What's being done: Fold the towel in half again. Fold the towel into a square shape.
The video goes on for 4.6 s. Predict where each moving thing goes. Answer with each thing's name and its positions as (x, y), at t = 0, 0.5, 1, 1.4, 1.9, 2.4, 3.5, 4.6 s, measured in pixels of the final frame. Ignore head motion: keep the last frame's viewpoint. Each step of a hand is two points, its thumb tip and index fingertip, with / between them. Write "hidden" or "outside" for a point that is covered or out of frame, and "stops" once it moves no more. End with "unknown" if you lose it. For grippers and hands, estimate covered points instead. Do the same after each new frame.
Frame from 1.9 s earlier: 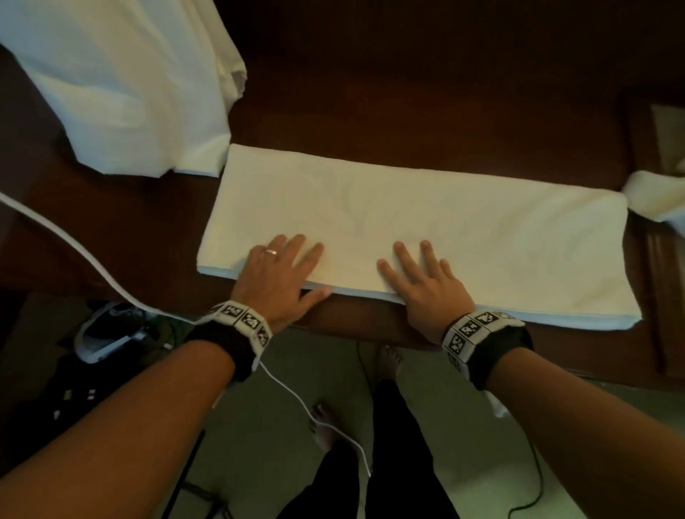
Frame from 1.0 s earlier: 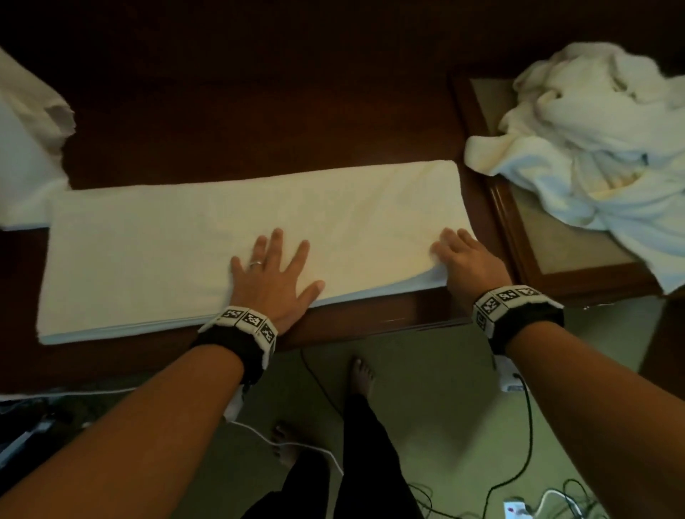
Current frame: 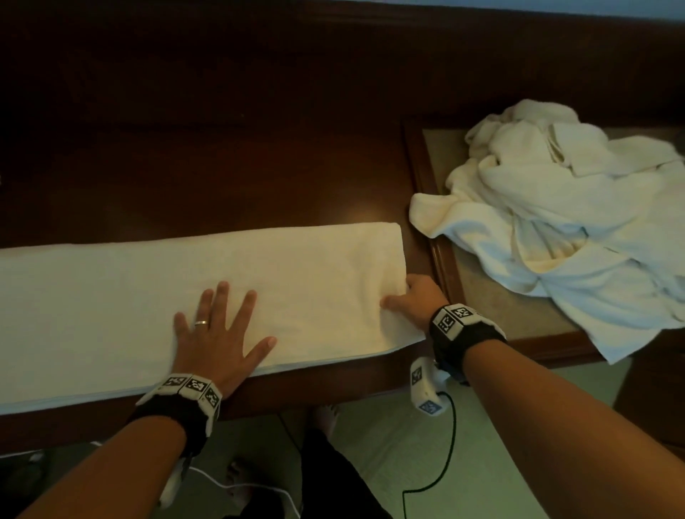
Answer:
white hotel towel with gold lettering: (209, 300) (323, 231) (280, 277) (306, 251) (304, 261) (304, 270) (303, 272) outside
left hand: (271, 333)/(249, 291) (257, 314)/(250, 280) (169, 290)/(170, 257) (270, 318)/(277, 287) (231, 343)/(247, 315) (234, 363)/(245, 337) (268, 290)/(249, 284) outside
right hand: (383, 299)/(393, 292) (444, 103)/(448, 86) (276, 350)/(263, 325) (343, 317)/(346, 290) (342, 360)/(345, 337) (345, 382)/(344, 360) (332, 309)/(354, 306) outside

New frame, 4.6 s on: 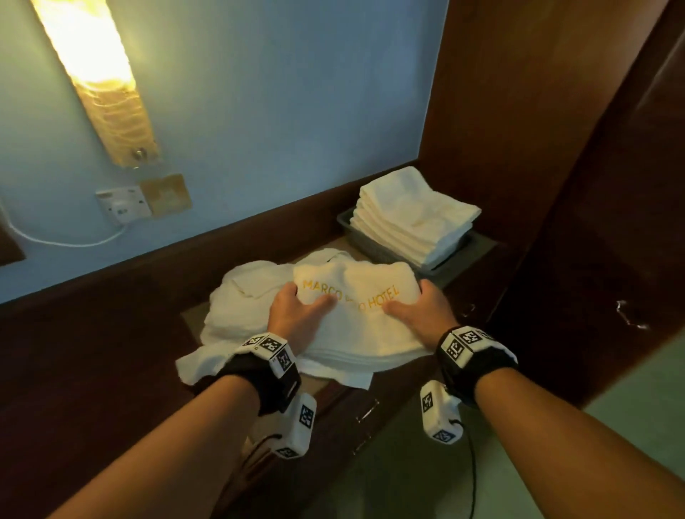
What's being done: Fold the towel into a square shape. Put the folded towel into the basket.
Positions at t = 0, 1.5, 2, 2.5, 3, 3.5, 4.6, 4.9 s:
white hotel towel with gold lettering: (359, 310) (403, 190) (411, 217) (414, 225) (405, 236) (411, 231) (424, 210) (424, 210)
left hand: (334, 294)/(316, 291) (424, 168)/(410, 170) (435, 210)/(417, 214) (415, 186)/(398, 166) (404, 192)/(385, 176) (431, 198)/(406, 187) (340, 266)/(326, 266) (310, 263)/(299, 265)
right hand: (384, 304)/(404, 294) (442, 164)/(447, 158) (460, 194)/(460, 192) (433, 171)/(417, 156) (419, 182)/(404, 169) (442, 192)/(428, 178) (393, 215)/(393, 217) (354, 243)/(349, 245)

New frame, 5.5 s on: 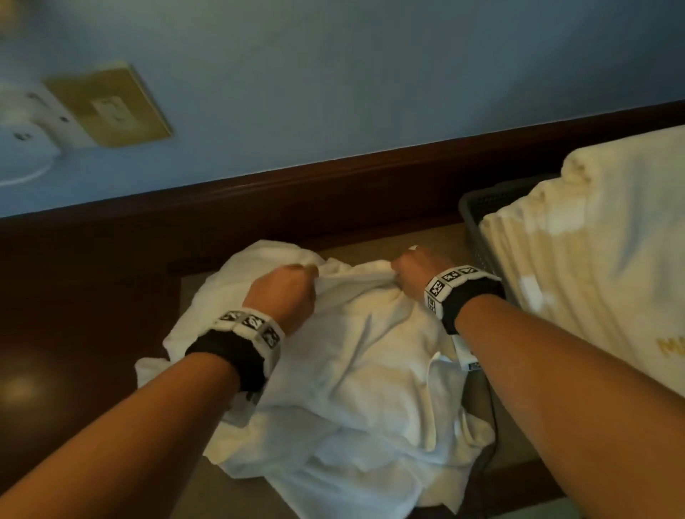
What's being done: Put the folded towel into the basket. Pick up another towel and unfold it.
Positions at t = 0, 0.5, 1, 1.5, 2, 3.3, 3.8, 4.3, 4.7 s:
white hotel towel with gold lettering: (342, 342) (262, 332) hidden hidden hidden hidden hidden hidden hidden
left hand: (312, 279)/(316, 278) (46, 161)/(89, 154) unknown
right hand: (402, 276)/(397, 273) (396, 253)/(388, 254) unknown

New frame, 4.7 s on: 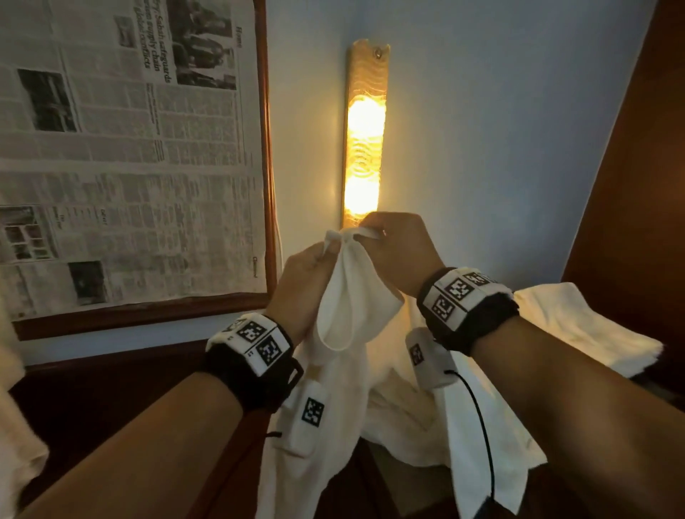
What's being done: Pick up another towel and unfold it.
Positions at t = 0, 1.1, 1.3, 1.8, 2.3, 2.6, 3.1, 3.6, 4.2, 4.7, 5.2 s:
white hotel towel with gold lettering: (348, 375) (414, 377) (420, 384) (313, 399) (244, 424) (205, 414) (188, 400) (103, 438) (35, 315) (101, 287) (160, 329)
left hand: (344, 238)/(355, 263) (379, 226)/(393, 246) (374, 205)/(383, 235) (259, 221)/(268, 250) (204, 217)/(210, 251) (154, 188)/(152, 225) (73, 157)/(61, 191) outside outside outside (136, 32)/(143, 56)
right hand: (355, 235)/(357, 238) (406, 229)/(429, 249) (408, 241)/(442, 266) (378, 278)/(360, 277) (235, 254)/(262, 263) (286, 342)/(294, 350) (361, 337)/(351, 343) (237, 73)/(214, 66) outside outside outside

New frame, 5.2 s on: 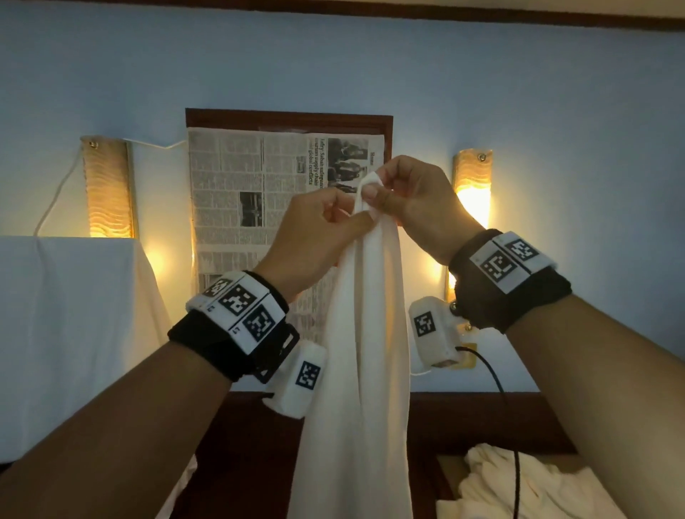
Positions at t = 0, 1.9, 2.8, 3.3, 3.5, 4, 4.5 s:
white hotel towel with gold lettering: (359, 364) outside outside outside outside (291, 517) (314, 402)
left hand: (373, 206)/(368, 213) (364, 321)/(365, 335) (332, 329)/(338, 336) (286, 330)/(294, 341) (331, 373)/(328, 392) (333, 349)/(331, 361) (297, 316)/(300, 318)
right hand: (364, 187)/(370, 186) (496, 492)/(491, 496) (423, 488)/(427, 503) outside (436, 486)/(433, 469) (331, 351)/(329, 353) (312, 231)/(319, 242)

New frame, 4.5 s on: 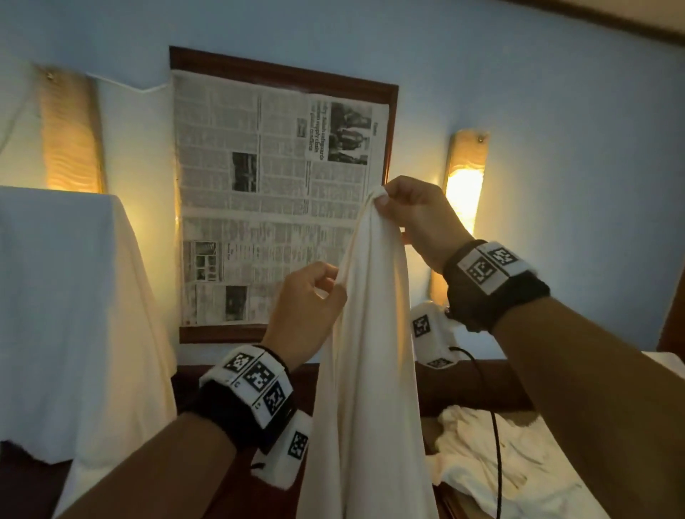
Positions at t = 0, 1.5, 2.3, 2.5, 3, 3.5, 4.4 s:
white hotel towel with gold lettering: (369, 364) (359, 362) (303, 441) (307, 415) (326, 415) (359, 430) (366, 439)
left hand: (344, 281)/(349, 283) (276, 315)/(280, 337) (244, 369)/(251, 373) (215, 406)/(212, 422) (179, 388)/(191, 401) (227, 411)/(228, 403) (225, 451)/(224, 438)
right hand: (371, 193)/(371, 206) (428, 170)/(422, 173) (321, 287)/(319, 287) (322, 261)/(321, 258) (376, 270)/(376, 271) (412, 278)/(413, 278) (407, 285)/(407, 286)

